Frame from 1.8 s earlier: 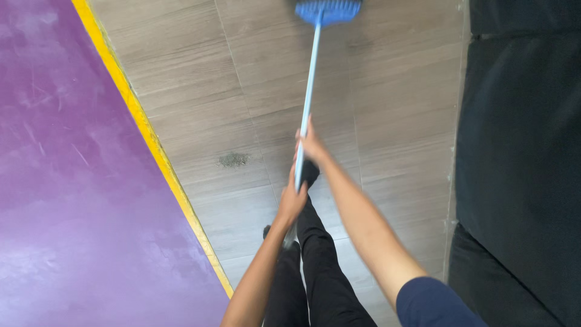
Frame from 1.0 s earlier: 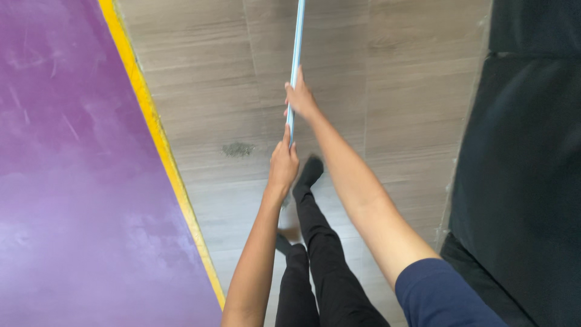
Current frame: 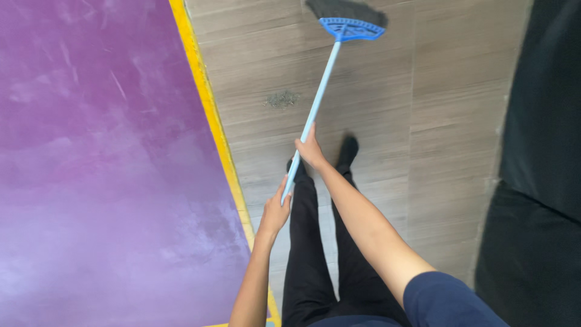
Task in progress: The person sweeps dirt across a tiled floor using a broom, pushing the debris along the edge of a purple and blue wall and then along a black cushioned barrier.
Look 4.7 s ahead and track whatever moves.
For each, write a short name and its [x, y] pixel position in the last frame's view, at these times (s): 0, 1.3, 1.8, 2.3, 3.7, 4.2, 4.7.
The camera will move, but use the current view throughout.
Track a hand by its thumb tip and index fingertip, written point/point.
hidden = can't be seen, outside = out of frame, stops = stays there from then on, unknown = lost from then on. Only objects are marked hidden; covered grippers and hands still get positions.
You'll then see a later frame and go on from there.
blue broom with black bristles: [321, 91] outside [473, 39] [527, 2] [429, 96] [399, 86] [326, 150]
left hand: [289, 196]/[285, 176] [464, 65]/[458, 45] [440, 123]/[433, 106] [467, 83]/[476, 55] [391, 168]/[390, 148] [356, 185]/[350, 163] [320, 246]/[309, 226]
right hand: [299, 142]/[315, 121] [456, 27]/[483, 5] [422, 95]/[441, 80] [458, 56]/[486, 41] [389, 121]/[403, 115] [359, 130]/[377, 118] [307, 195]/[320, 179]

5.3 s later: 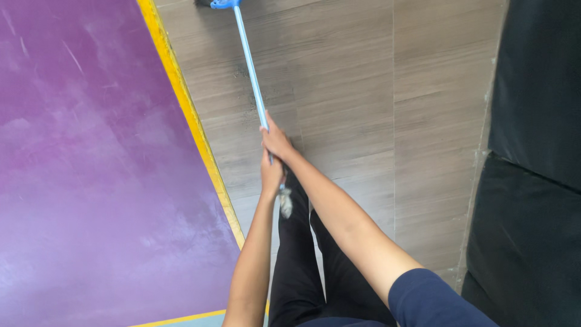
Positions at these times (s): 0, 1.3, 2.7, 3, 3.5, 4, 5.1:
blue broom with black bristles: [251, 68] [254, 118] [321, 184] [315, 176] [334, 209] [410, 33] [447, 27]
left hand: [277, 151]/[270, 139] [279, 137]/[261, 130] [342, 214]/[326, 203] [328, 189]/[310, 177] [355, 249]/[338, 233] [400, 99]/[383, 80] [439, 129]/[425, 107]
right hand: [262, 129]/[268, 111] [320, 215]/[320, 221] [365, 280]/[363, 281] [347, 260]/[346, 262] [370, 320]/outside [407, 151]/[398, 161] [418, 88]/[423, 77]

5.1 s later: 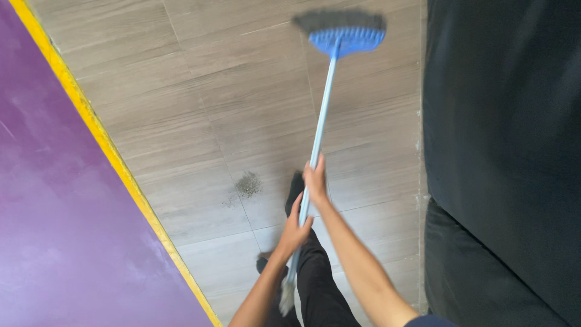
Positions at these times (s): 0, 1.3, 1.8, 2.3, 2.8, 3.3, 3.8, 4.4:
blue broom with black bristles: [323, 111] [349, 95] [275, 212] [369, 108] [291, 209] [380, 147] [290, 223] [272, 249]
left hand: [311, 218]/[300, 193] [315, 197]/[313, 178] [262, 320]/[249, 307] [338, 207]/[333, 194] [259, 319]/[251, 307] [329, 220]/[325, 217] [250, 315]/[252, 311] outside
right hand: [307, 165]/[315, 152] [337, 110]/[341, 103] [256, 264]/[262, 254] [348, 129]/[357, 124] [268, 249]/[287, 230] [356, 159]/[371, 153] [272, 235]/[287, 224] [257, 270]/[273, 257]

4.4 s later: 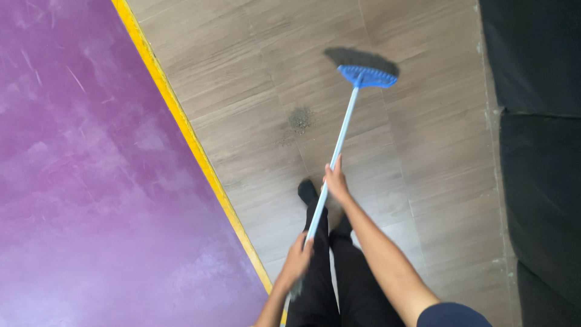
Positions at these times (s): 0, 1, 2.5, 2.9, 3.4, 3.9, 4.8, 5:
blue broom with black bristles: [345, 127] [298, 130] [410, 98] [428, 108] [408, 122] [361, 164] [331, 205] [346, 170]
left hand: [310, 241]/[313, 238] [294, 236]/[298, 239] [389, 191]/[379, 197] [391, 203]/[382, 207] [379, 202]/[372, 189] [325, 269]/[323, 251] [307, 316]/[304, 298] [322, 257]/[318, 241]
right hand: [327, 166]/[341, 154] [293, 164]/[304, 150] [382, 140]/[398, 128] [396, 153]/[407, 147] [377, 153]/[392, 144] [337, 202]/[351, 192] [314, 252]/[328, 238] [332, 196]/[345, 183]

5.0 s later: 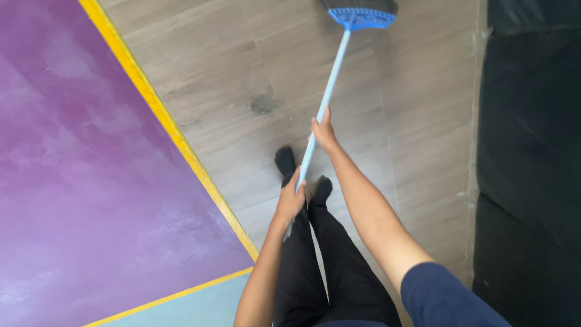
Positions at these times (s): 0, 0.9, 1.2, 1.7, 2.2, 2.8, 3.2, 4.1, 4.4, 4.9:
blue broom with black bristles: [332, 80] outside outside [472, 41] [428, 66] [479, 68] [381, 134] [312, 170] [305, 195] [269, 143]
left hand: [305, 182]/[300, 165] [406, 128]/[401, 107] [467, 92]/[458, 72] [429, 147]/[424, 127] [394, 163]/[388, 144] [443, 147]/[435, 131] [358, 227]/[350, 207] [311, 274]/[299, 252] [302, 305]/[293, 283] [294, 223]/[280, 206]
right hand: [313, 119]/[327, 105] [402, 68]/[420, 54] [447, 37]/[454, 29] [426, 95]/[434, 89] [389, 107]/[408, 97] [439, 99]/[446, 94] [352, 161]/[363, 150] [300, 200]/[311, 184] [298, 236]/[306, 219] [278, 171]/[282, 153]

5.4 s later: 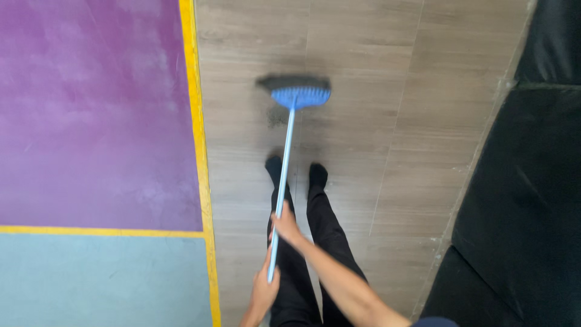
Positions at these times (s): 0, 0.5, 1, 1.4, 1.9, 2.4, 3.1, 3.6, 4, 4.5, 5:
blue broom with black bristles: [288, 147] [289, 79] [294, 186] [229, 89] [233, 165] [259, 138] [263, 221] [267, 189] [231, 142] [258, 175] [244, 158]
left hand: [276, 266]/[269, 241] [305, 173]/[295, 159] [295, 309]/[287, 287] [249, 208]/[241, 190] [230, 280]/[219, 261] [227, 257]/[223, 237] [246, 326]/[240, 307] [278, 269]/[275, 253] [249, 176]/[263, 174] [271, 196]/[259, 185] [259, 186]/[248, 175]
right hand: [273, 214]/[277, 201] [289, 116]/[296, 104] [287, 243]/[291, 240] [240, 144]/[250, 125] [236, 214]/[242, 200] [250, 182]/[259, 177] [252, 255]/[267, 237] [278, 240]/[279, 228] [259, 204]/[262, 194] [279, 283]/[283, 270] [272, 274]/[273, 271]

